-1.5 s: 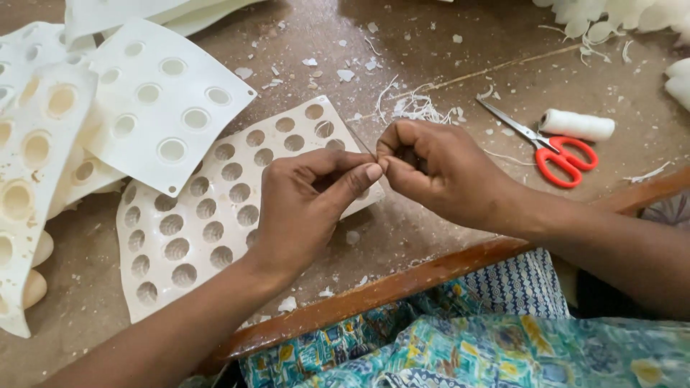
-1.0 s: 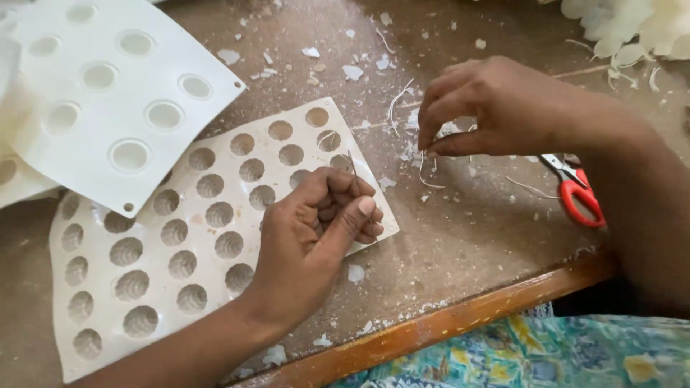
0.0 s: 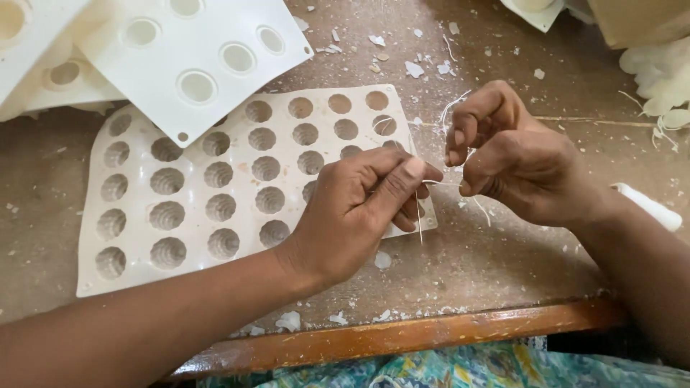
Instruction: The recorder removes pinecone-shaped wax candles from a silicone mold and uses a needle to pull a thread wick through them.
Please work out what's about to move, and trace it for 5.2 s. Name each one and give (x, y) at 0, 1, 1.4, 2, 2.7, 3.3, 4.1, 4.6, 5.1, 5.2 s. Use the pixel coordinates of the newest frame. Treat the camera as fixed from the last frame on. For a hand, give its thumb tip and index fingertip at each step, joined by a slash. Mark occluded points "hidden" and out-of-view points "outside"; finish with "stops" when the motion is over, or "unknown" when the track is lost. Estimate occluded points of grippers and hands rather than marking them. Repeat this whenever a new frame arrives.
long metal needle: (418, 210) (406, 193) (419, 193) (434, 180) (432, 182) (427, 185) (428, 198) (420, 203) (415, 209) (416, 209)
short white thread wick: (461, 192) (430, 177) (448, 146) (461, 175) (457, 177) (453, 175) (438, 165) (430, 178) stops
left hand: (421, 167)/(435, 187) (424, 178)/(426, 192) (421, 188)/(435, 182) (436, 205)/(424, 191) (433, 207)/(423, 192) (428, 203)/(418, 174) (434, 173)/(428, 149) (431, 177)/(425, 166) (423, 175)/(412, 168) (419, 175)/(412, 168)
right hand: (460, 197)/(467, 197) (430, 192)/(428, 169) (461, 148)/(453, 138) (458, 161)/(447, 161) (452, 166)/(440, 167) (457, 161)/(436, 161) (455, 164)/(437, 169) (439, 181)/(424, 179) (431, 199)/(420, 200) (433, 197)/(422, 198)

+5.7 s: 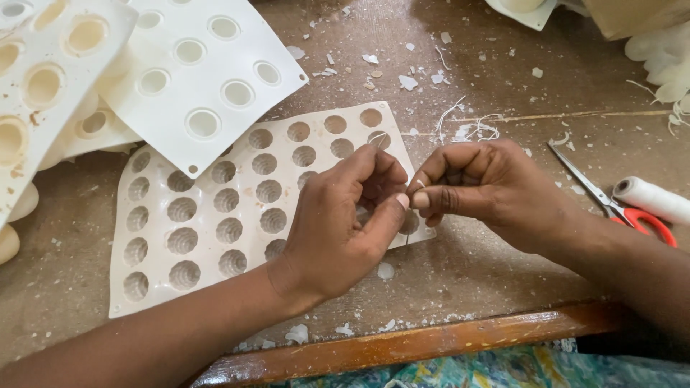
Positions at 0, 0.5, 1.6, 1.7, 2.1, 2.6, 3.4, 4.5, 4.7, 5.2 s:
long metal needle: (408, 218) (381, 156) (390, 217) (400, 187) (409, 189) (411, 188) (410, 187) (397, 210) (395, 214) (375, 214)
short white thread wick: (418, 185) (428, 175) (433, 157) (448, 177) (439, 190) (436, 192) (432, 190) (402, 198) (407, 169) (400, 214)
left hand: (397, 195)/(398, 188) (394, 173)/(404, 159) (415, 196)/(401, 169) (418, 201)/(393, 163) (418, 205)/(395, 169) (420, 206)/(400, 169) (419, 206)/(398, 171) (399, 179)/(393, 177) (382, 152)/(373, 153) (353, 161)/(313, 112)
right hand: (427, 200)/(419, 201) (433, 188)/(425, 191) (449, 160)/(434, 156) (452, 159)/(434, 153) (436, 165)/(424, 171) (435, 163)/(422, 170) (437, 168)/(419, 174) (415, 199)/(407, 196) (429, 183)/(423, 177) (422, 202)/(435, 193)

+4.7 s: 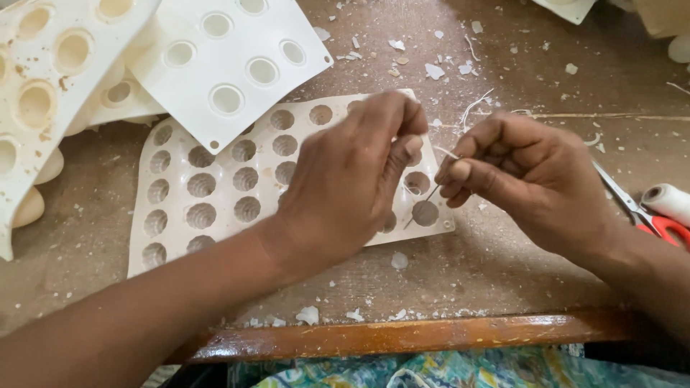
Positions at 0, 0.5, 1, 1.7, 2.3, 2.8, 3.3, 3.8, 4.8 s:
cream silicone mold with pinecone-shaped cavities: (287, 185) (291, 189) (277, 199) (280, 194) (295, 197) (306, 202) (300, 196) (293, 194) (289, 203)
long metal needle: (425, 203) (405, 200) (402, 216) (386, 211) hidden hidden hidden hidden (531, 88)
short white thread wick: (447, 154) (437, 200) (421, 228) (384, 258) (359, 234) (385, 240) (356, 225) (404, 205) hidden
left hand: (418, 136)/(407, 137) (383, 145)/(345, 91) (392, 139)/(356, 56) (379, 136)/(343, 107) (395, 158)/(345, 118) (390, 135)/(332, 111) (381, 134)/(329, 112) (369, 131)/(318, 108) (380, 146)/(327, 111)
right hand: (464, 172)/(457, 166) (456, 191)/(471, 182) (446, 207)/(457, 193) (411, 243)/(418, 241) (386, 221)/(398, 219) (462, 181)/(447, 140) (454, 229)/(426, 176) (506, 188)/(484, 174) (552, 130)/(548, 120)

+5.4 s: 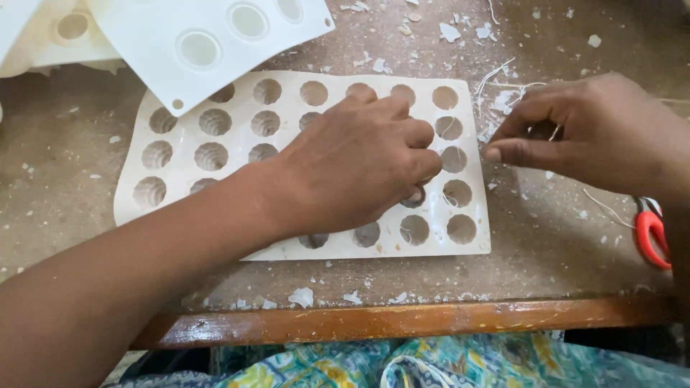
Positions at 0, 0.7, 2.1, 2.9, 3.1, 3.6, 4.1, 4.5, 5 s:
left hand: (426, 198)/(411, 173) (417, 176)/(385, 179) (406, 178)/(388, 172) (400, 176)/(384, 169) (403, 191)/(383, 166) (406, 169)/(385, 170) (400, 183)/(384, 167) (402, 159)/(388, 155) (397, 176)/(386, 169)
right hand: (493, 164)/(509, 145) (475, 196)/(493, 177) (479, 192)/(490, 178) (471, 194)/(483, 177) (471, 190)/(480, 173) stops

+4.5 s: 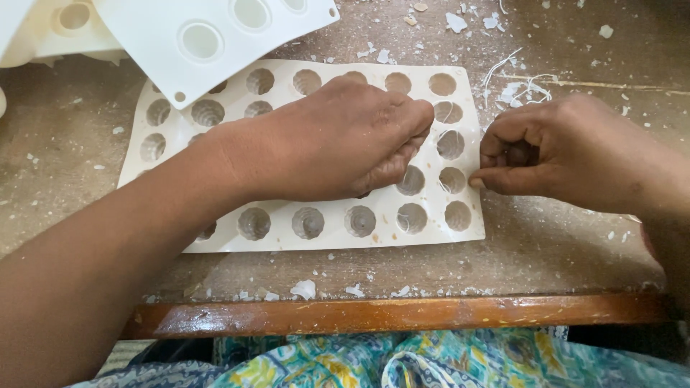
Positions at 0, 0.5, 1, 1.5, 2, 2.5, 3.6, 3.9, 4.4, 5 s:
long metal needle: hidden hidden hidden (528, 80) (519, 78) (509, 65) (481, 116) (452, 68) (446, 88) (449, 87)
short white thread wick: hidden hidden hidden hidden hidden hidden hidden hidden (565, 56) (545, 39)
left hand: (405, 152)/(391, 147) (401, 169)/(389, 162) (398, 146)/(400, 153) (386, 144)/(392, 156) (405, 167)/(393, 152) (406, 178)/(374, 186) (476, 136)/(479, 127) (451, 88)/(453, 88) (444, 97)/(445, 100) (446, 105)/(455, 50)
right hand: (478, 187)/(494, 167) (475, 186)/(490, 163) (499, 153)/(501, 140) (537, 98)/(555, 51) (527, 113)/(548, 54) (523, 117)/(539, 60) (482, 178)/(469, 174) (636, 2)/outside (545, 76)/(536, 62) (561, 49)/(562, 31)

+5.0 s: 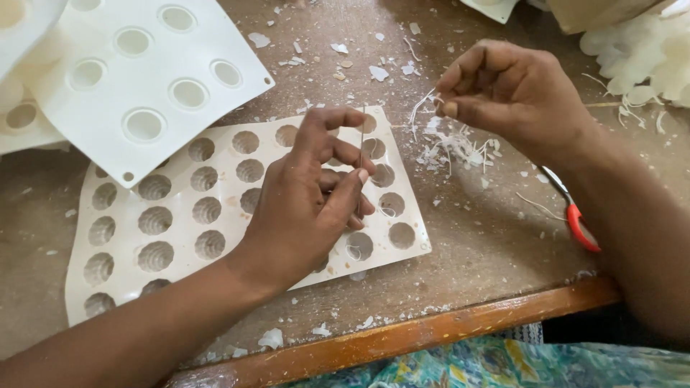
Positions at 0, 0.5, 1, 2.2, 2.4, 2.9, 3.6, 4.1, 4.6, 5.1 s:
long metal needle: (361, 156) (364, 187) (360, 179) (389, 174) (392, 176) (394, 179) (393, 179) (393, 180) (393, 179) (401, 181)
short white thread wick: (438, 101) (393, 189) (384, 192) (418, 173) (412, 188) (419, 186) (418, 186) (416, 187) (411, 184) (411, 184)
left hand: (361, 172)/(361, 126) (380, 192)/(379, 181) (379, 188)/(375, 186) (396, 211)/(389, 200) (394, 210)/(384, 197) (395, 213)/(383, 200) (395, 211)/(383, 200) (393, 212)/(382, 201) stops
right hand: (452, 108)/(449, 94) (413, 196)/(402, 154) (483, 111)/(478, 97) (423, 160)/(409, 154) (419, 159)/(407, 162) (415, 158)/(407, 166) (416, 155)/(406, 168) (417, 156)/(404, 167) (417, 164)/(398, 166) (431, 153)/(423, 150)

